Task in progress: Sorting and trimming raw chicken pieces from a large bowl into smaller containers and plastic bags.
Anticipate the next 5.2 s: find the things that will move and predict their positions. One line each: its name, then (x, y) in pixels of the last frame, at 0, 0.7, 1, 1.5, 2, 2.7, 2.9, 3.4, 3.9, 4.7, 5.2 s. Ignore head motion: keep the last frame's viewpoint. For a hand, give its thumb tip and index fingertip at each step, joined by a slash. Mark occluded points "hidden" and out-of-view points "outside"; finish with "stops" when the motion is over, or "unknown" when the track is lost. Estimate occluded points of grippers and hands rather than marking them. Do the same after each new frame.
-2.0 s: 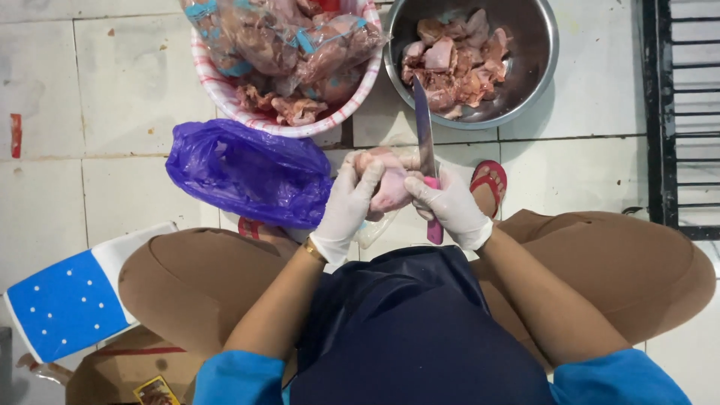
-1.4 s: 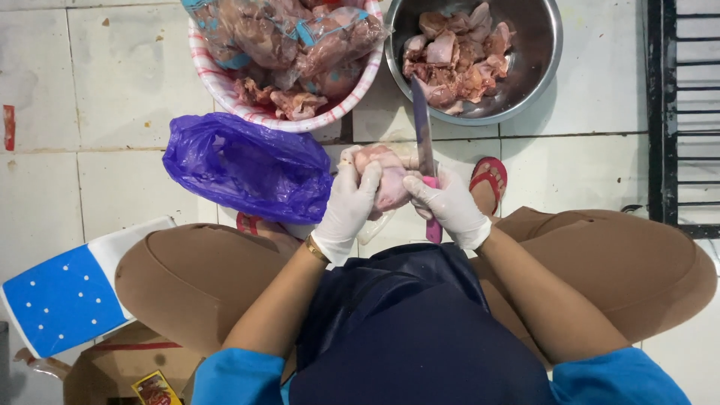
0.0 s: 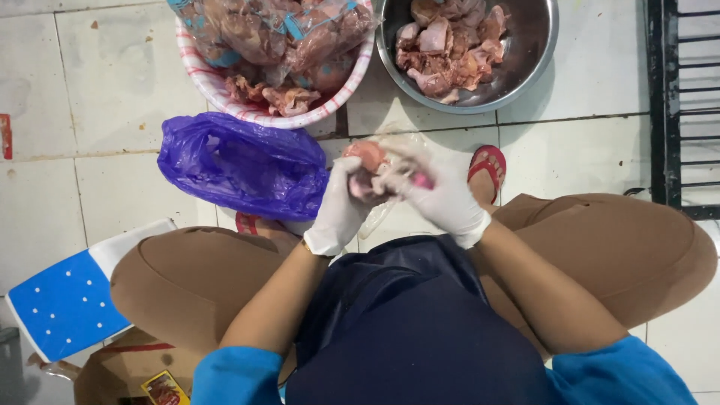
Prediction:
knife with pink handle: (412, 172) (404, 160) (402, 153) (419, 148) (412, 157) (462, 113) (461, 115) (448, 116) (441, 116) (432, 118) (433, 109)
raw chicken piece with pale skin: (367, 166) (388, 187) (377, 175) (385, 176) (379, 179) hidden hidden hidden hidden hidden hidden
raw bony chicken piece: (244, 89) (244, 89) (244, 89) (244, 89) (244, 89) (244, 89) (244, 89) (246, 82) (247, 77) (244, 62) (240, 48)
left hand: (357, 159)/(380, 165) (397, 175)/(401, 197) (380, 163)/(389, 175) (371, 200)/(404, 175) (385, 199)/(376, 170) (331, 133)/(337, 131) (291, 99)/(279, 103) (249, 103)/(244, 84) (249, 86)/(246, 96) (272, 113)/(262, 96) (247, 80)/(252, 80)
right hand: (379, 180)/(379, 141) (397, 185)/(399, 162) (390, 173)/(400, 159) (403, 159)/(407, 149) (389, 168)/(411, 174) (448, 123)/(455, 88) (449, 130)/(447, 108) (440, 125)/(437, 117) (430, 121)/(422, 113) (422, 123)/(414, 120) (414, 115)/(404, 137)

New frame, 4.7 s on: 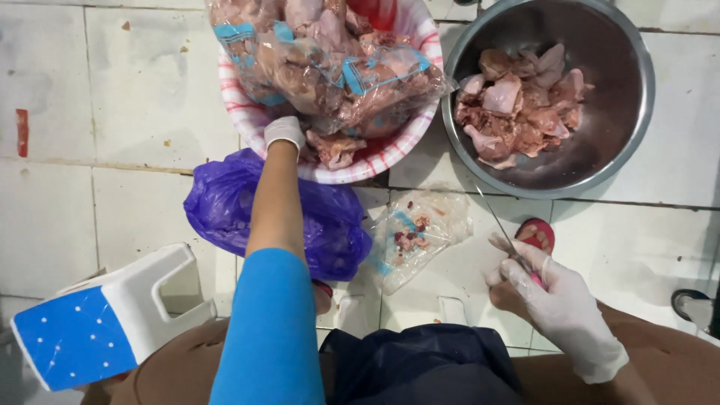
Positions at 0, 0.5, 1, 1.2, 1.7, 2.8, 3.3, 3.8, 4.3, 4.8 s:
knife with pink handle: (516, 254) (534, 272) (505, 315) (515, 329) (484, 360) (435, 301) (440, 281) (443, 279) (469, 308) (450, 329)
raw bony chicken piece: (303, 149) (313, 169) hidden hidden hidden outside outside outside outside outside
left hand: (309, 153)/(299, 130) (294, 141)/(299, 136) (464, 369)/(467, 339) (439, 356)/(440, 317) (428, 327)/(437, 316) (399, 278)/(403, 258) (412, 264)/(408, 248) (406, 274)/(405, 249) (411, 291)/(412, 282) (426, 339)/(434, 309)
right hand: (506, 263)/(490, 241) (509, 275)/(489, 291) (467, 321)/(474, 325) (477, 338)/(490, 335) (426, 365)/(438, 336) (435, 315)/(437, 285) (440, 285)/(437, 265) (446, 282)/(442, 267) (451, 313)/(444, 286) (435, 339)/(447, 285)

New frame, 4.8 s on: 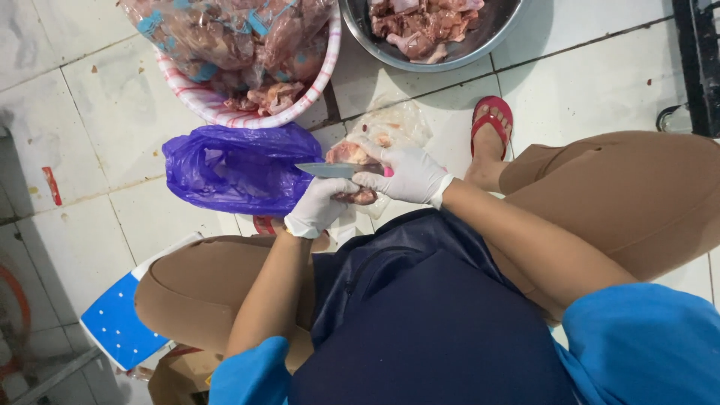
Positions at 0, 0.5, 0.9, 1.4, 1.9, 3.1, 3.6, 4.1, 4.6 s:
knife with pink handle: (369, 171) (363, 160) (362, 162) (360, 150) (353, 161) (367, 160) (389, 126) (389, 152) (372, 145)
raw bony chicken piece: (353, 170) (354, 166) (352, 166) (355, 170) (355, 178) (353, 176) (369, 176) (352, 170) (349, 171)
left hand: (358, 192)/(360, 167) (359, 180)/(357, 148) (354, 173)/(349, 152) (369, 169)/(365, 144) (358, 161)/(361, 147) (359, 177)/(359, 149) (379, 183)/(376, 155) (350, 173)/(351, 140) (352, 173)/(352, 147)
right hand: (356, 181)/(353, 135) (354, 165)/(355, 134) (356, 170)/(351, 130) (352, 152)/(350, 135) (355, 164)/(351, 147) (362, 164)/(360, 147) (382, 124)/(388, 119) (372, 135)/(389, 166) (362, 151)/(365, 127)

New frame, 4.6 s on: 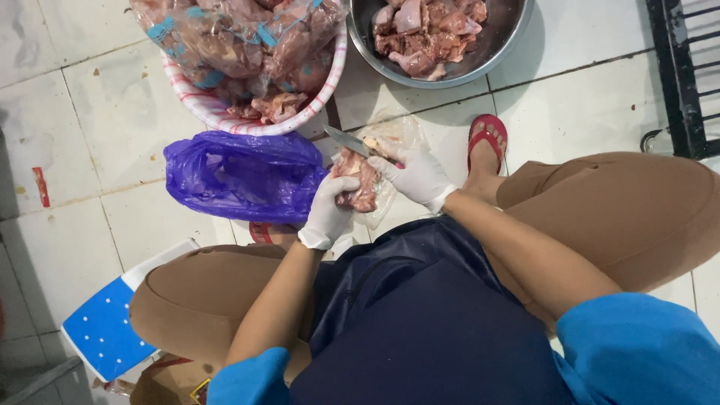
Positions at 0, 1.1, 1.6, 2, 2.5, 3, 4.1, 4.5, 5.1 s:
knife with pink handle: (380, 155) (408, 158) (403, 164) (397, 171) (387, 181) (391, 170) (388, 157) (381, 158) (388, 116)
raw bony chicken piece: (357, 179) (361, 176) (355, 184) (353, 179) (369, 180) (365, 175) (361, 174) (364, 187) (371, 153)
left hand: (359, 182)/(360, 157) (359, 174)/(358, 177) (348, 154)/(358, 167) (359, 183)/(348, 156) (374, 184)/(382, 176) (368, 184)/(369, 153) (351, 196)/(370, 144) (353, 161)/(368, 155) (349, 145)/(360, 150)
right hand: (370, 160)/(374, 138) (384, 150)/(395, 143) (344, 210)/(366, 121) unknown

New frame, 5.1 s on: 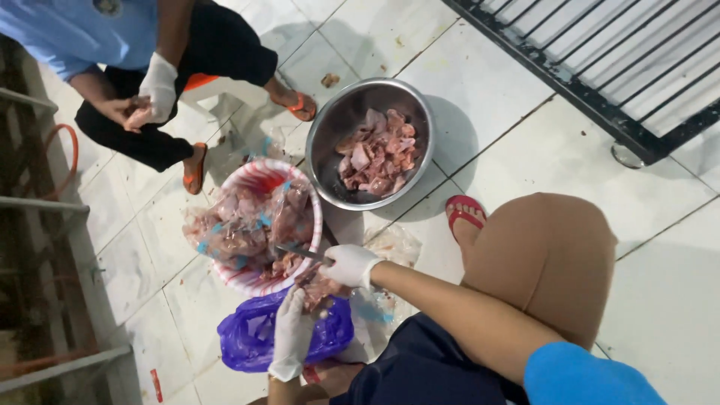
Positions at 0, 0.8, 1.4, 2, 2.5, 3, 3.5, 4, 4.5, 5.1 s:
knife with pink handle: (319, 258) (326, 249) (316, 266) (319, 281) (323, 282) (328, 293) (324, 282) (325, 289) (329, 287) (337, 280)
raw bony chicken piece: (319, 288) (315, 274) (305, 298) (314, 298) (319, 306) (331, 319) (335, 307) (323, 301) (335, 301) (330, 308)
left hand: (301, 289)/(314, 288) (301, 282)/(296, 259) (279, 299)/(285, 284) (303, 297)/(305, 284) (313, 304)/(309, 299) (324, 311)/(330, 298) (335, 291)/(339, 288) (316, 290)/(313, 288) (329, 289)/(327, 292) (322, 309)/(320, 272)
right hand: (320, 269)/(333, 272) (321, 254)/(324, 252) (316, 282)/(319, 270) (322, 292)/(319, 281) (321, 293)/(314, 282) (326, 306)/(323, 301) (311, 286)/(311, 278) (334, 305)/(325, 290) (333, 301)/(330, 293) (335, 298)/(331, 296)

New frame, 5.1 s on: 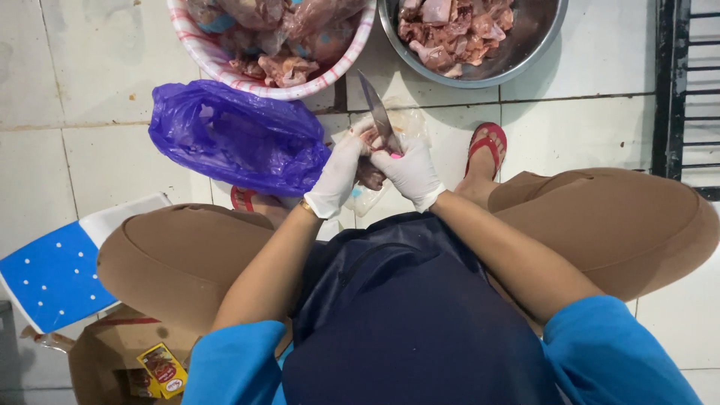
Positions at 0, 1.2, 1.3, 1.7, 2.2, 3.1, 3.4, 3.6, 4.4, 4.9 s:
knife with pink handle: (388, 137) (397, 132) (396, 130) (397, 133) (368, 155) (401, 157) (397, 154) (388, 155) (375, 154) (412, 143)
raw bony chicken piece: (370, 163) (333, 141) (340, 143) (349, 146) (353, 147) (328, 127) (330, 128) (329, 124) (344, 130) (335, 134)
left hand: (375, 161)/(388, 118) (318, 143)/(336, 118) (328, 144)/(344, 121) (333, 152)/(351, 124) (354, 165)/(364, 122) (320, 124)/(319, 91) (316, 116)/(323, 97) (314, 113)/(317, 95) (331, 123)/(331, 105) (334, 145)/(334, 116)
right hand: (373, 155)/(371, 149) (400, 150)/(393, 130) (397, 150)/(392, 130) (376, 136)/(389, 116) (370, 158)/(364, 123) (394, 160)/(391, 149) (387, 155)/(377, 133) (377, 158)/(372, 135) (373, 149)/(368, 148) (405, 148)/(407, 111)

